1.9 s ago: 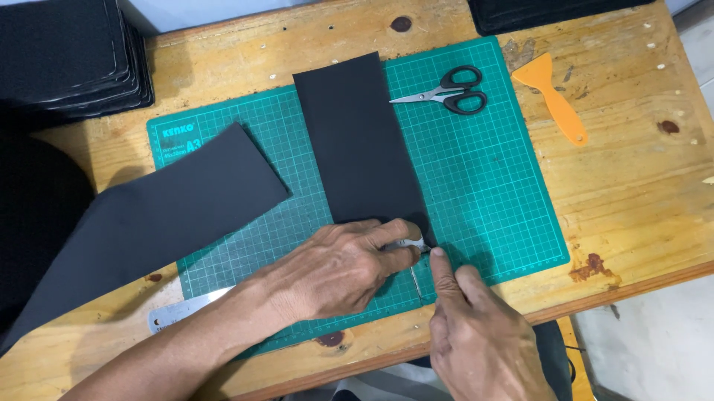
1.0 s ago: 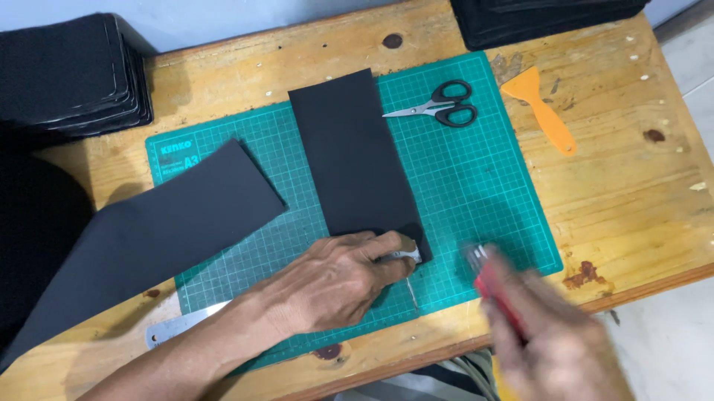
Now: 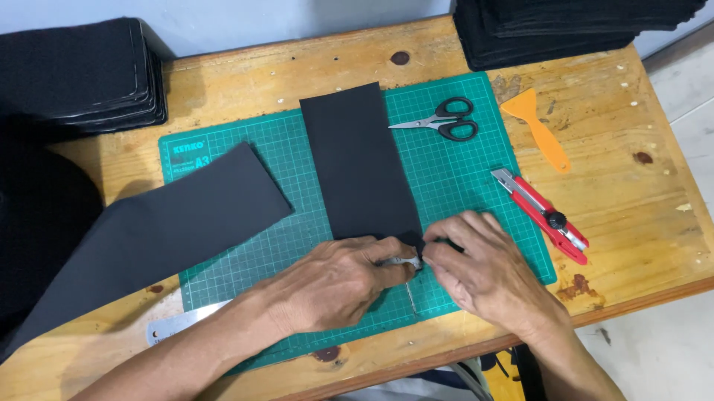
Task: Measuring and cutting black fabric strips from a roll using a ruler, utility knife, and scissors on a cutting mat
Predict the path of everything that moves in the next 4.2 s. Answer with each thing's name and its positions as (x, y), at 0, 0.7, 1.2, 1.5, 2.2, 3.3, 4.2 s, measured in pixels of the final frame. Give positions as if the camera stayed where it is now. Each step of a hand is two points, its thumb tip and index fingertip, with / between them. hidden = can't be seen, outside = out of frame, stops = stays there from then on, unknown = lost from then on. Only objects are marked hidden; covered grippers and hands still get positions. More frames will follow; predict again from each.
cut black fabric strip: (359, 176) (373, 184) (379, 270) (376, 271) (369, 273) (385, 280) (574, 264)
steel ruler: (199, 319) (254, 306) (217, 263) (197, 264) (297, 189) (328, 203) (291, 154)
left hand: (381, 275)/(418, 270) (376, 273)/(385, 258) (328, 202)/(340, 185) (322, 180)/(335, 159) (298, 184)/(308, 163) (320, 212)/(325, 192) (267, 160)/(281, 150)
right hand: (431, 253)/(430, 256) (450, 269)/(423, 269) (464, 325)/(448, 324) (423, 272)/(412, 244) (355, 190)/(344, 149) (406, 184)/(395, 178) (575, 208)/(556, 195)

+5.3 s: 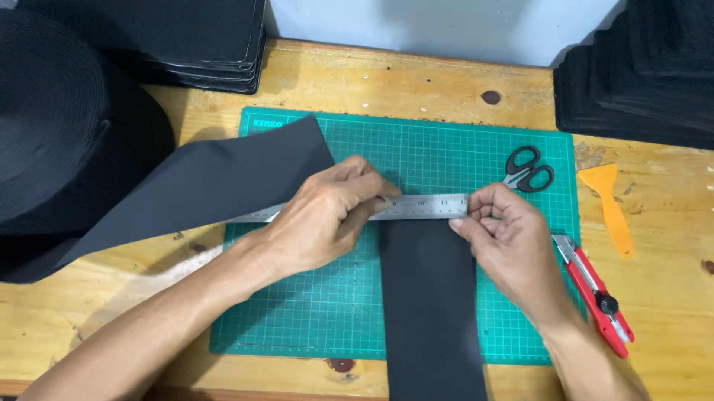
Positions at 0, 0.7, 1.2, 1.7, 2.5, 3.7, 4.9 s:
cut black fabric strip: (431, 312) (429, 306) (430, 295) stops
steel ruler: (399, 207) (399, 209) (394, 205) (396, 207) (391, 203) (381, 203) (384, 202)
left hand: (376, 199)/(396, 193) (371, 204)/(398, 212) (358, 192)/(396, 199) (349, 215)/(397, 203) (362, 214)/(395, 165) (360, 215)/(382, 163) (359, 213)/(383, 170)
right hand: (453, 219)/(464, 217) (469, 225)/(465, 200) (469, 222)/(463, 198) (458, 221)/(456, 205) (458, 222)/(460, 199) (458, 218)/(453, 190) (459, 221)/(455, 186)

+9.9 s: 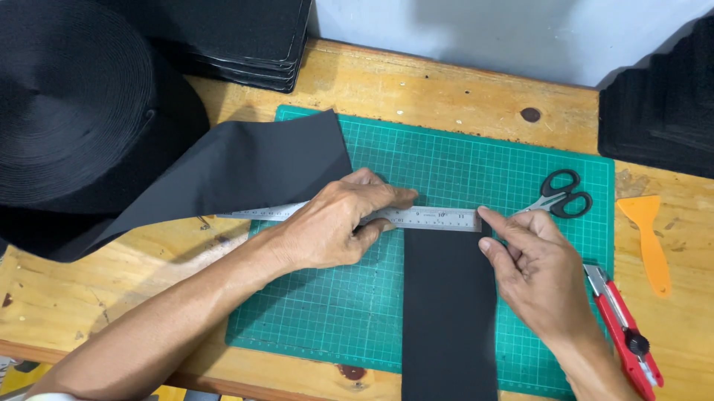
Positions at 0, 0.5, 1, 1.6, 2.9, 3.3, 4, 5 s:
steel ruler: (411, 218) (411, 218) (414, 218) (446, 219) (470, 219) stops
red utility knife: (624, 329) (624, 329) (624, 329) (624, 329) (687, 250) (612, 156) (512, 159) (582, 163)
left hand: (385, 224)/(417, 194) (386, 224)/(416, 193) (387, 224)/(417, 195) (398, 236)/(432, 229) (423, 240)/(456, 229) (419, 242)/(454, 231) (420, 237)/(454, 230) (423, 235)/(450, 235)
right hand: (485, 243)/(482, 210) (485, 243)/(479, 209) (485, 244)/(471, 218) (483, 248)/(466, 221) (652, 258)/(703, 233) (601, 180)/(627, 139) (512, 176)/(507, 165) (546, 166)/(545, 172)

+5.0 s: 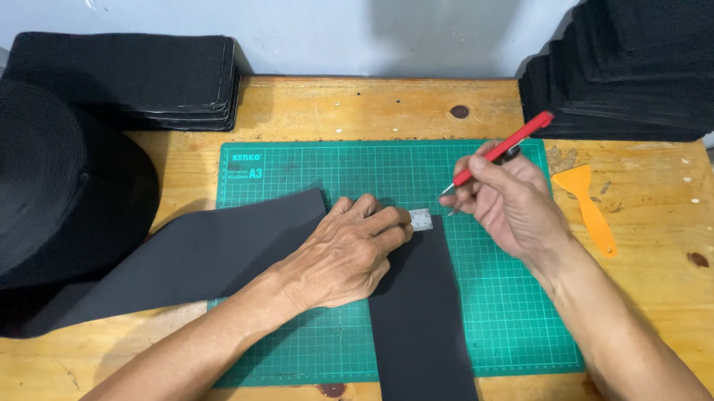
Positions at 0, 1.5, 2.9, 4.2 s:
red utility knife: (500, 151) (461, 151) (450, 153) (454, 151)
left hand: (376, 244)/(401, 238) (390, 250)/(424, 227) (399, 250)/(430, 229) (396, 251)/(432, 227)
right hand: (472, 159)/(472, 165) (440, 188)/(446, 113) (432, 196)/(425, 156) (434, 195)/(428, 156)

